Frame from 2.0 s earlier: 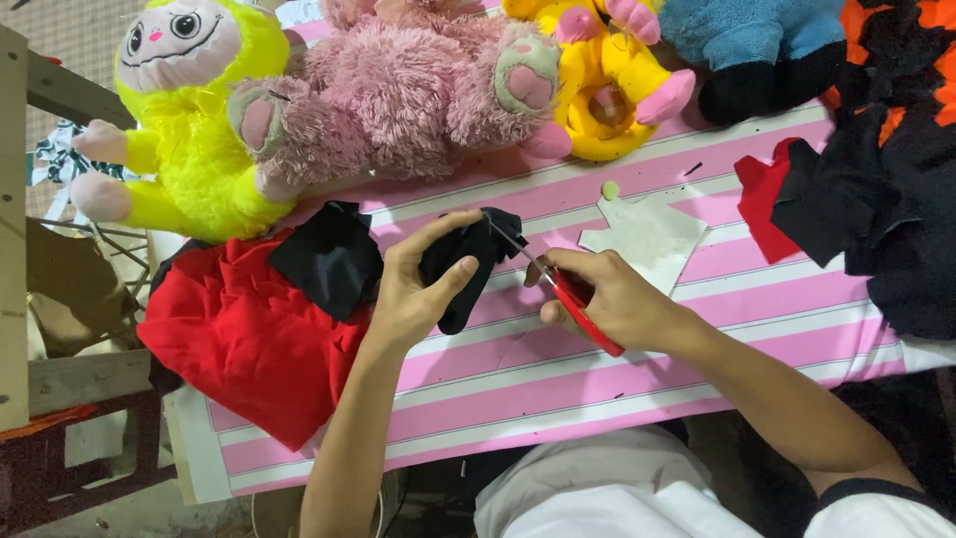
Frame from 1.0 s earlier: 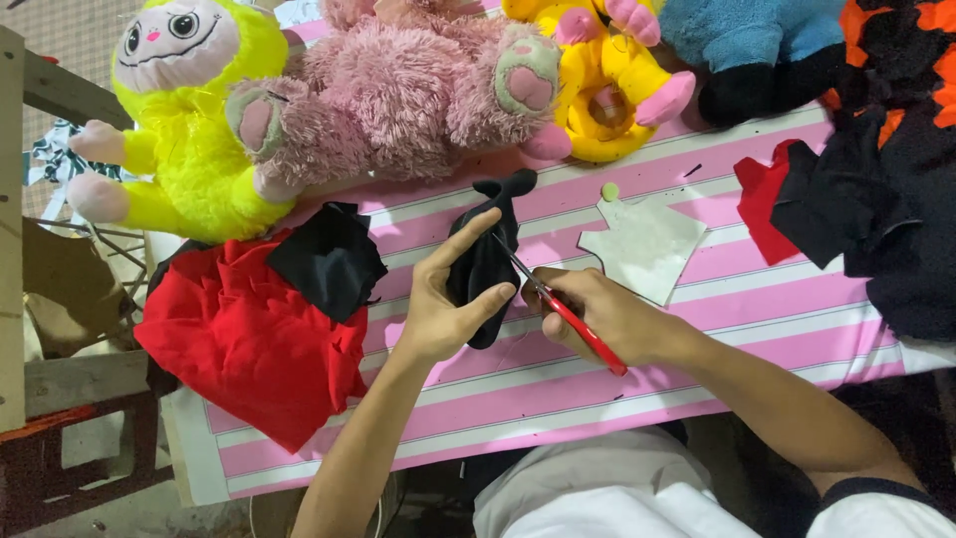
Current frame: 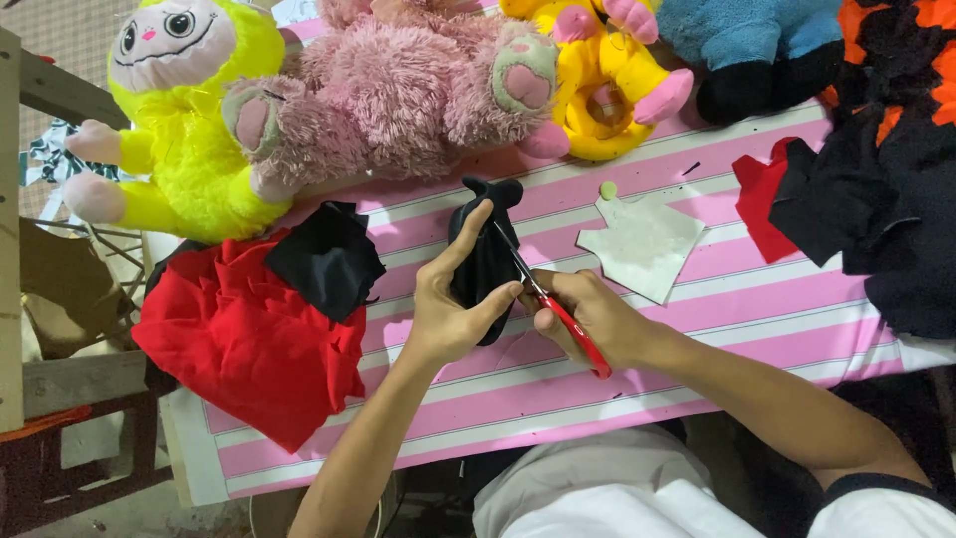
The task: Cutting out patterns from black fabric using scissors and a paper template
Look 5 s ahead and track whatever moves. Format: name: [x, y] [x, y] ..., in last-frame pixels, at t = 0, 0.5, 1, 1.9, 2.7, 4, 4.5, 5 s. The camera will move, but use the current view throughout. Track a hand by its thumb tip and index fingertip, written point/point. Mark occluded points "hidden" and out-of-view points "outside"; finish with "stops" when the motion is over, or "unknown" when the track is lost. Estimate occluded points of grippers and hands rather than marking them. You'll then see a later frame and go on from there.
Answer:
left hand: [516, 279]/[484, 192] [517, 282]/[482, 193] [519, 289]/[487, 202] [490, 266]/[467, 192] [477, 250]/[478, 235] [489, 252]/[489, 278] [490, 250]/[487, 282] [488, 251]/[483, 283]
right hand: [530, 310]/[536, 325] [531, 310]/[541, 325] [538, 308]/[549, 332] [540, 311]/[545, 323] [523, 313]/[542, 314] [547, 328]/[532, 330] [536, 323]/[535, 330] [536, 325]/[539, 328]

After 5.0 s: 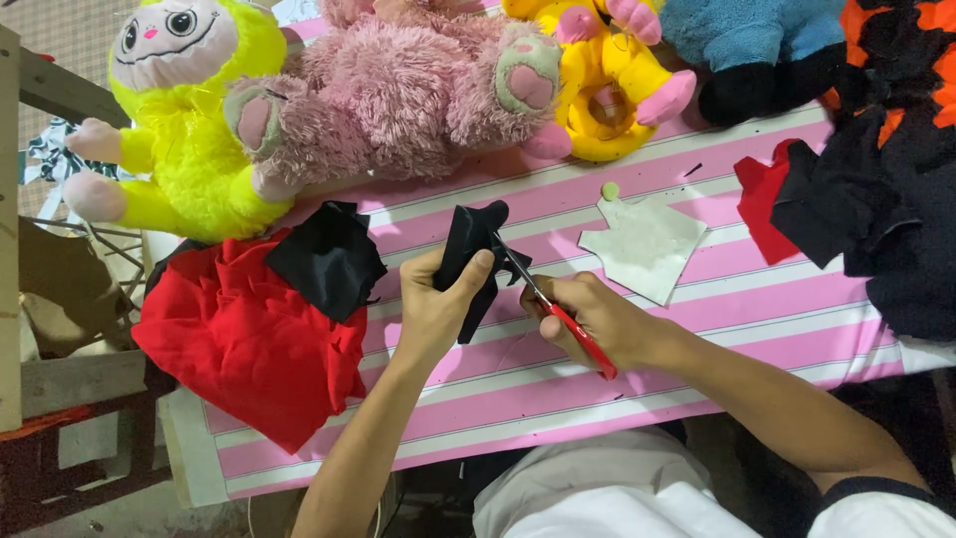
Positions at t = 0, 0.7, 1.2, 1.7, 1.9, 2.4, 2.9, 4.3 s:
red-handled scissors: [551, 306] [557, 307] [562, 313] [564, 316] [564, 316] [569, 316] [569, 303] [561, 314]
black fabric piece: [475, 260] [470, 263] [475, 272] [479, 275] [480, 276] [480, 281] [475, 279] [474, 292]
left hand: [491, 252]/[485, 284] [498, 263]/[488, 280] [500, 286]/[492, 296] [495, 295]/[493, 299] [495, 298]/[493, 303] [494, 303]/[497, 305] [484, 271]/[505, 248] [476, 250]/[486, 228]
right hand: [539, 326]/[541, 329] [548, 335]/[556, 324] [546, 354]/[558, 325] [542, 359]/[565, 331] [541, 357]/[562, 331] [547, 364]/[578, 331] [552, 344]/[543, 322] [560, 365]/[556, 334]

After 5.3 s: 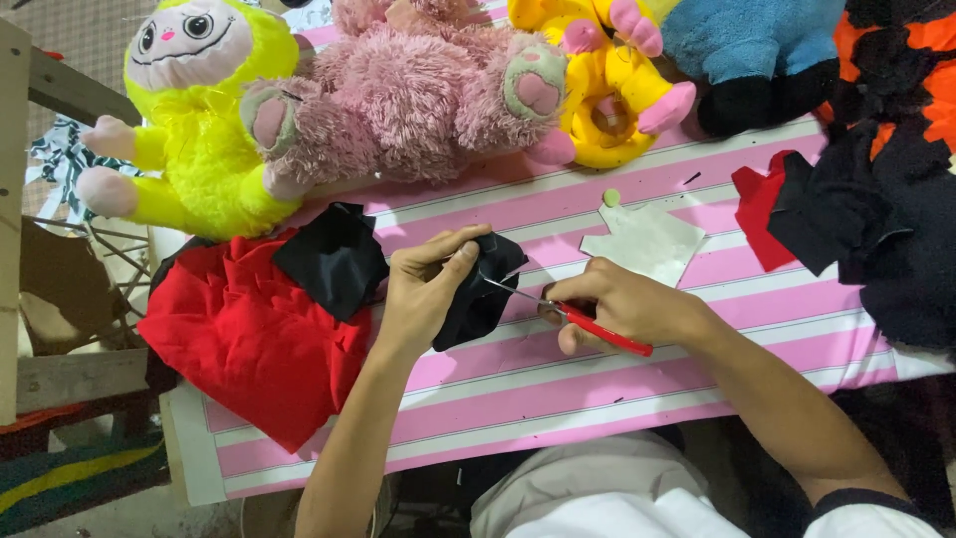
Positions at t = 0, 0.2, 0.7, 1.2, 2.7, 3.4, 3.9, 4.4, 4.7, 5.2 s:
black fabric piece: [480, 288] [480, 288] [477, 288] [479, 285] [490, 277] [491, 273] [491, 271] [493, 268] [496, 268] [500, 272]
left hand: [477, 244]/[485, 219] [474, 245]/[484, 220] [463, 241]/[472, 215] [466, 262]/[470, 208] [501, 273]/[489, 217] [506, 270]/[484, 210] [507, 268]/[480, 206] [511, 271]/[478, 205] [515, 273]/[482, 203] [518, 282]/[497, 227]
right hand: [554, 353]/[562, 332] [554, 353]/[567, 333] [560, 360]/[564, 335] [568, 358]/[568, 330] [550, 338]/[562, 325] [547, 330]/[560, 321] [543, 326]/[560, 320] [549, 321]/[558, 324] stops

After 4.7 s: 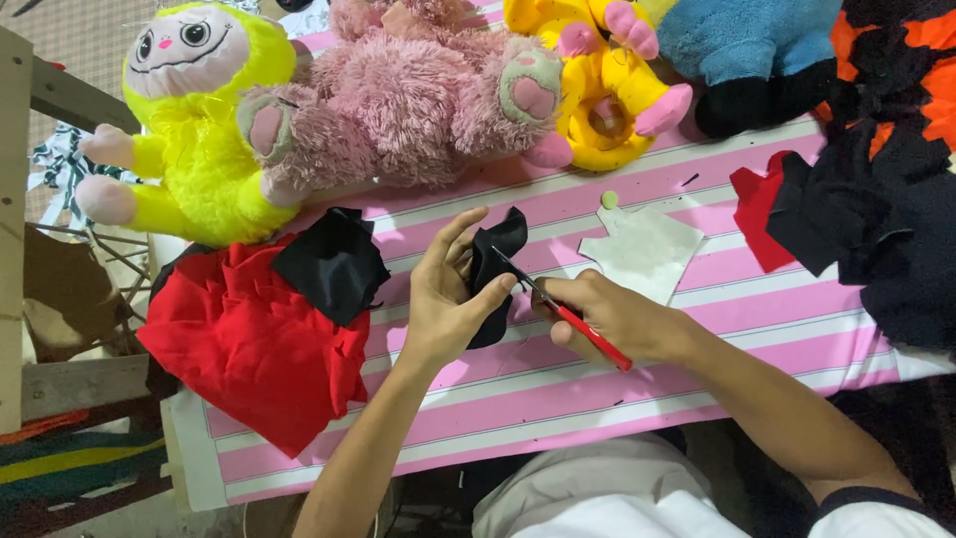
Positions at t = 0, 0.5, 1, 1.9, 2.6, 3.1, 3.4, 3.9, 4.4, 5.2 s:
black fabric piece: [493, 272] [497, 276] [496, 275] [495, 277] [496, 278] [508, 284] stops
left hand: [512, 277]/[479, 207] [515, 285]/[494, 230] [517, 286]/[494, 230] [519, 289]/[491, 227] [521, 292]/[487, 227] [538, 301]/[491, 231] [543, 304]/[491, 229] [548, 301]/[486, 225] [548, 303]/[483, 222] [554, 306]/[493, 224]

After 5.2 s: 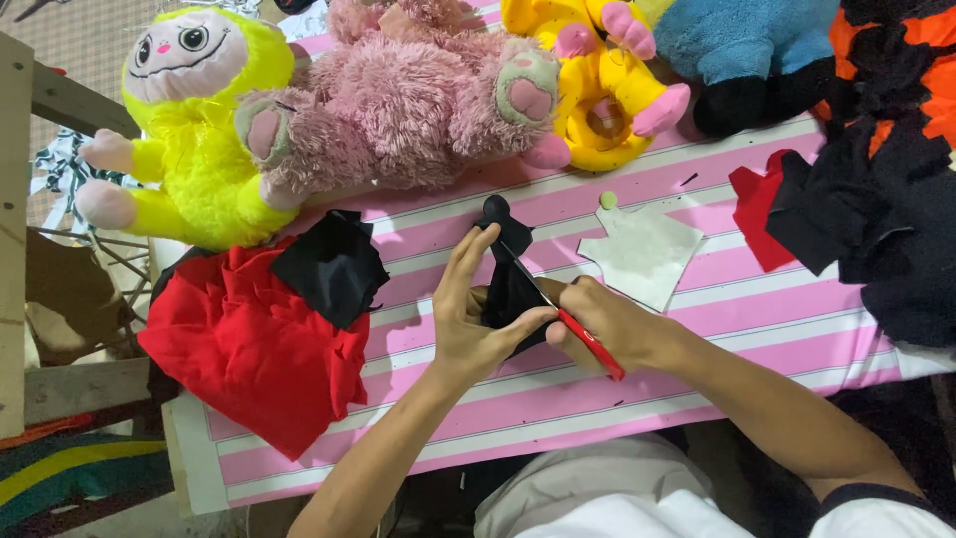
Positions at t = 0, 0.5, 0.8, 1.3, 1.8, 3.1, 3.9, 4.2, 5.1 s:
black fabric piece: [512, 284] [514, 284] [513, 284] [513, 284] [513, 283] [516, 285] [511, 288] [504, 295] [489, 302]
left hand: [552, 306]/[490, 226] [551, 305]/[493, 223] [551, 305]/[491, 223] [551, 306]/[491, 223] [550, 304]/[488, 223] [557, 309]/[499, 223] [547, 317]/[482, 201] [498, 273]/[485, 205] [481, 253]/[522, 260]
right hand: [550, 328]/[564, 334] [557, 319]/[567, 339] [552, 318]/[566, 340] [547, 327]/[560, 336] [545, 329]/[554, 336] [559, 329]/[559, 336] [554, 313]/[554, 322] [552, 319]/[545, 325] [533, 348]/[570, 333]

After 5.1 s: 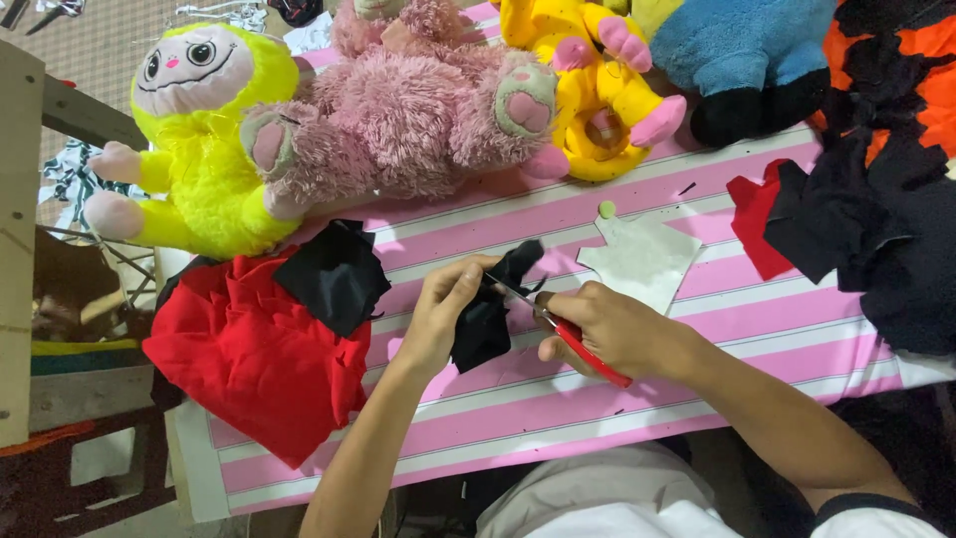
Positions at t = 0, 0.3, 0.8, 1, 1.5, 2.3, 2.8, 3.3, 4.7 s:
black fabric piece: [487, 309] [487, 307] [489, 300] [492, 293] [498, 290] [496, 286] [496, 286] [499, 292] [467, 286]
left hand: [480, 261]/[520, 268] [487, 279]/[505, 260] [490, 278]/[493, 240] [498, 280]/[497, 237] [509, 281]/[505, 228] [512, 281]/[510, 221] [512, 286]/[512, 226] [510, 292]/[512, 234] [475, 270]/[474, 217]
right hand: [531, 355]/[568, 340] [531, 355]/[560, 341] [538, 354]/[551, 343] [545, 349]/[548, 339] [549, 343]/[548, 337] [536, 343]/[546, 333] [537, 345]/[557, 337] [544, 339]/[554, 333] [543, 364]/[556, 338]

